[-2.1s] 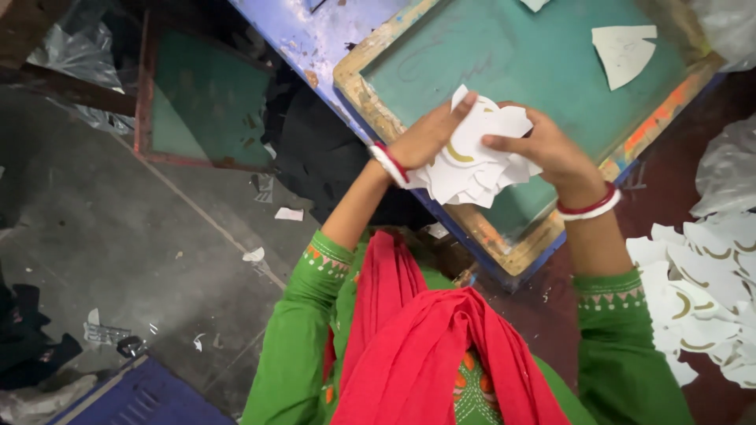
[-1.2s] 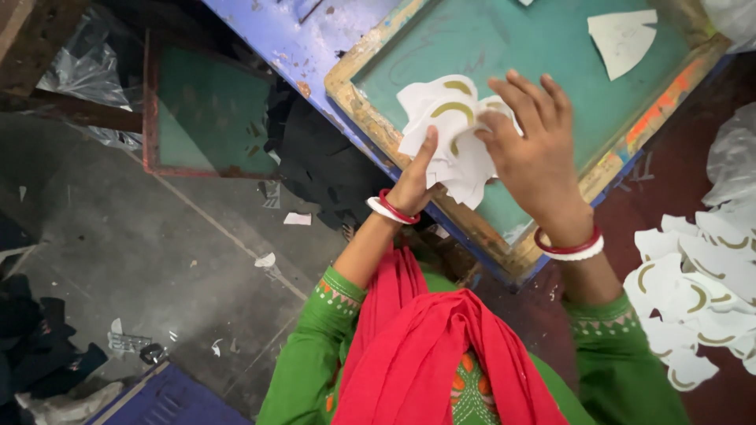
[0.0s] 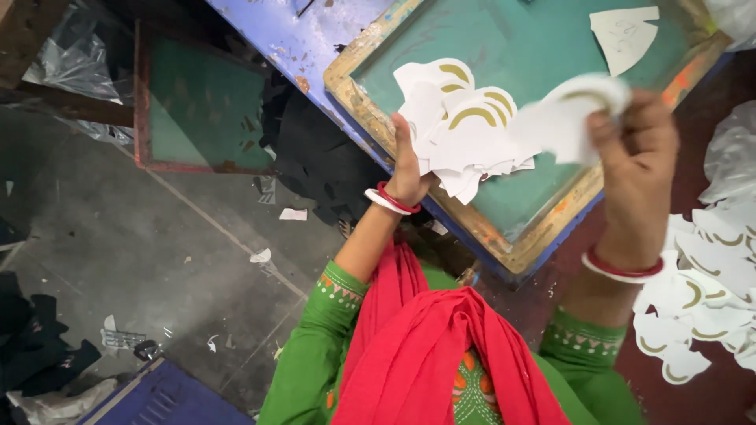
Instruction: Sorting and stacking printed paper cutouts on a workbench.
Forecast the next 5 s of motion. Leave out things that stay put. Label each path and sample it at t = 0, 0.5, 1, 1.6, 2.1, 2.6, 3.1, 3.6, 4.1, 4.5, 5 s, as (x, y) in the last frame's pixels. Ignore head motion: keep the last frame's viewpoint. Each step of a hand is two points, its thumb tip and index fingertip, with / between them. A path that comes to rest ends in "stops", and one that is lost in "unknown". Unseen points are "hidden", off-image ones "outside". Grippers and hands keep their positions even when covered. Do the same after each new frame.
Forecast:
bunch of white cutouts with gold arcs: (451, 128) (458, 130) (451, 123) (456, 137) (455, 126) (431, 119) (451, 132) (443, 132) (428, 127) (438, 126) (422, 121)
left hand: (391, 118)/(446, 101) (451, 131)/(464, 118) (426, 124)/(448, 110) (454, 149)/(463, 133) (431, 124)/(449, 112) (410, 112)/(448, 88) (437, 121)/(472, 105) (368, 130)/(443, 81) (369, 155)/(435, 79) (401, 111)/(442, 77) (386, 107)/(432, 72)
right hand: (614, 104)/(632, 91) (484, 144)/(504, 110) (495, 157)/(511, 141) (496, 137)/(522, 112) (508, 138)/(533, 122) (580, 95)/(611, 83) (478, 146)/(496, 109) (488, 163)/(495, 132) (448, 157)/(467, 132) (488, 155)/(499, 133) (456, 185)/(456, 185)

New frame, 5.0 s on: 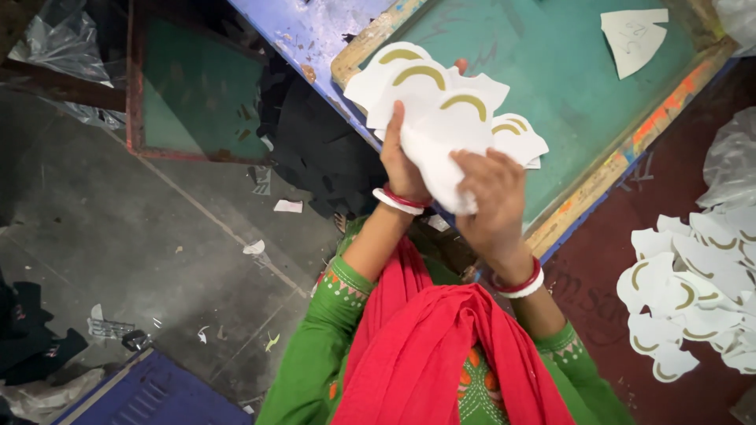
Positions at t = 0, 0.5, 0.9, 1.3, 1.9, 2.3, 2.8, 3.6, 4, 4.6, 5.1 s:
bunch of white cutouts with gold arcs: (431, 116) (446, 119) (443, 108) (458, 120) (454, 118) (451, 106) (385, 89) (368, 108) (400, 109) (444, 100) (455, 104)
left hand: (395, 99)/(443, 65) (442, 109)/(467, 79) (436, 99)/(464, 73) (395, 96)/(466, 70) (380, 103)/(462, 71) (446, 100)/(456, 65) (363, 82)/(378, 60) (324, 99)/(355, 73) (360, 94)/(403, 75) (403, 100)/(437, 79) (423, 105)/(456, 92)
right hand: (462, 183)/(464, 183) (481, 153)/(501, 108) (494, 173)/(503, 152) (503, 179)/(510, 148) (471, 168)/(518, 143) (621, 127)/(649, 97) (542, 138)/(526, 121) (430, 87)/(440, 81) (514, 80)/(506, 79) (454, 153)/(466, 118) (487, 143)/(469, 122)

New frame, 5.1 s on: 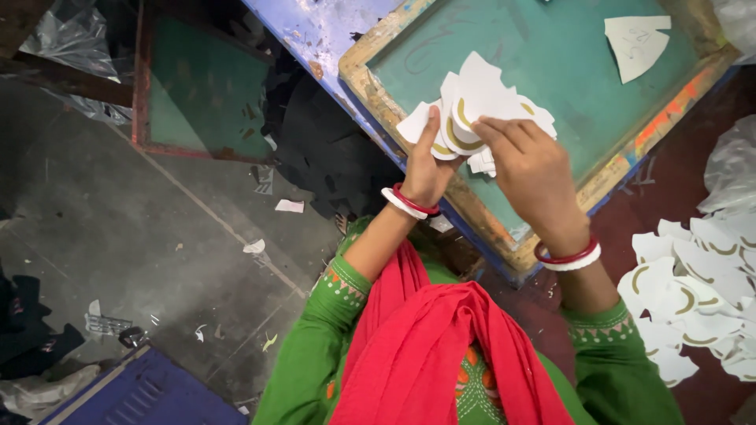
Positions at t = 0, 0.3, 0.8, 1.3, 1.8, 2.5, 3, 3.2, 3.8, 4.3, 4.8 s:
bunch of white cutouts with gold arcs: (463, 109) (464, 114) (468, 132) (585, 99) hidden hidden hidden hidden hidden hidden hidden
bunch of white cutouts with gold arcs: hidden hidden hidden hidden hidden hidden hidden hidden outside outside (616, 200)
left hand: (431, 110)/(463, 97) (434, 103)/(478, 92) (451, 110)/(488, 83) (477, 147)/(468, 98) (543, 223)/(560, 212) (698, 316)/(705, 309) (695, 340)/(714, 319) (692, 339)/(706, 321) (681, 310)/(694, 298) (638, 272)/(649, 263) (601, 187)/(606, 181)
right hand: (494, 147)/(477, 126) (491, 156)/(480, 132) (500, 168)/(494, 156) (621, 77)/(613, 69) (583, 134)/(575, 113) outside outside outside outside outside (649, 208)/(669, 188)

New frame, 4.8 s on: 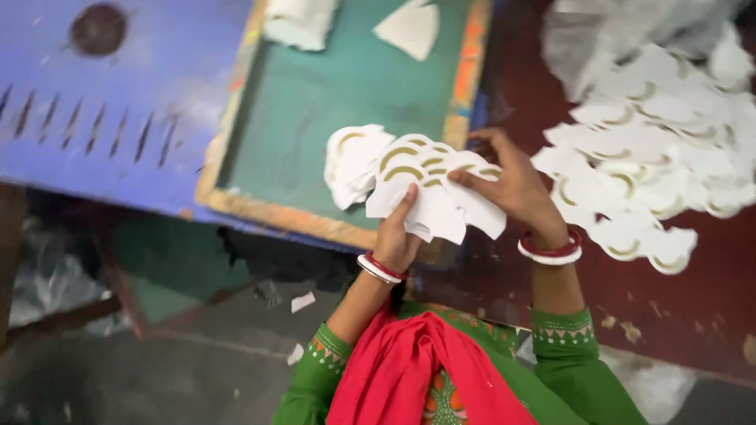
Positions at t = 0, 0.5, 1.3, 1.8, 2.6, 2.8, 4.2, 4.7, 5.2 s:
bunch of white cutouts with gold arcs: (435, 189) (356, 201) (338, 197) (338, 198) (335, 202) (341, 204) (328, 194) (326, 191) (324, 188)
left hand: (415, 189)/(425, 175) (329, 205)/(338, 187) (306, 194)/(331, 171) (326, 195)/(345, 177) (309, 198)/(329, 174) (313, 199)/(336, 174) (277, 219)/(321, 173) (294, 187)/(325, 161) (304, 182)/(320, 164)
right hand: (453, 183)/(465, 149) (416, 164)/(419, 151) (405, 170)/(414, 162) (373, 182)/(381, 171) (340, 212)/(333, 179) (343, 215)/(332, 177) (329, 197)/(323, 182) (327, 203)/(308, 186) (340, 202)/(330, 187)

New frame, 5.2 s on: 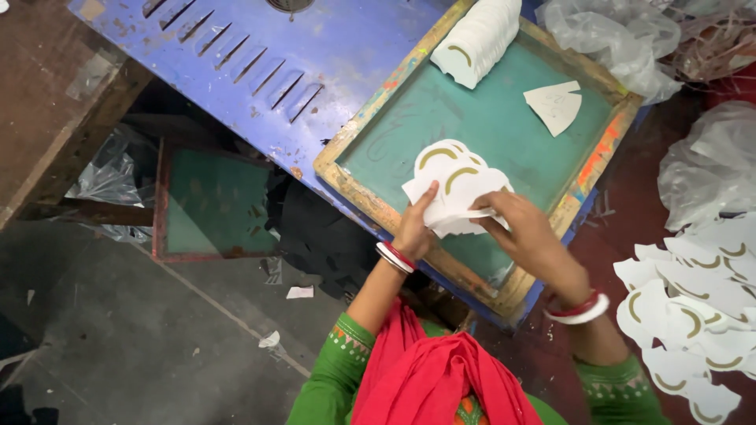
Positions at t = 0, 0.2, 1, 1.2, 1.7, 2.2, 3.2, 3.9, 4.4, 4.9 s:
bunch of white cutouts with gold arcs: (458, 198) (460, 203) (469, 201) (465, 198) (468, 192) (450, 195) (444, 199) (436, 196) (409, 153) (411, 158)
left hand: (435, 184)/(449, 177) (428, 178)/(444, 170) (413, 173)/(444, 169) (457, 207)/(459, 182) (465, 211)/(464, 186) (442, 181)/(448, 175) (382, 180)/(439, 166) (382, 188)/(433, 171) (390, 161)/(394, 144) (387, 163)/(393, 148)
right hand: (481, 217)/(481, 201) (485, 221)/(476, 201) (496, 186)/(495, 166) (463, 183)/(471, 141) (483, 170)/(489, 154) (555, 124)/(557, 105) (459, 203)/(458, 186) (444, 196)/(454, 166) (516, 152)/(513, 124) (479, 162)/(479, 142)

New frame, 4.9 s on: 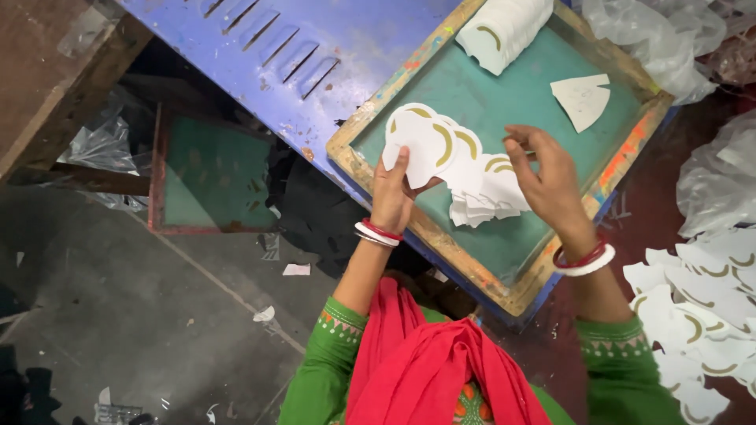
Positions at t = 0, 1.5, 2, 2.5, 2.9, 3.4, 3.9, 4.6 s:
stack of white cutouts with gold arcs: (489, 189) (489, 189) (489, 189) (489, 189) (487, 197) (488, 199) (490, 178) (483, 173)
bunch of white cutouts with gold arcs: (428, 146) (469, 168) (489, 175) (511, 169) hidden hidden hidden hidden
left hand: (403, 150)/(410, 134) (432, 160)/(459, 161) (443, 170)/(449, 139) (493, 171)/(491, 142) (470, 202)/(458, 180) (477, 221)/(461, 154) (465, 200)/(472, 126) (456, 201)/(466, 128)
right hand: (500, 157)/(501, 135) (476, 167)/(487, 132) (538, 163)/(539, 151) (527, 158)/(529, 145) (497, 191)/(499, 166) (489, 210)/(490, 182) (476, 213)/(505, 153) (473, 201)/(506, 149)

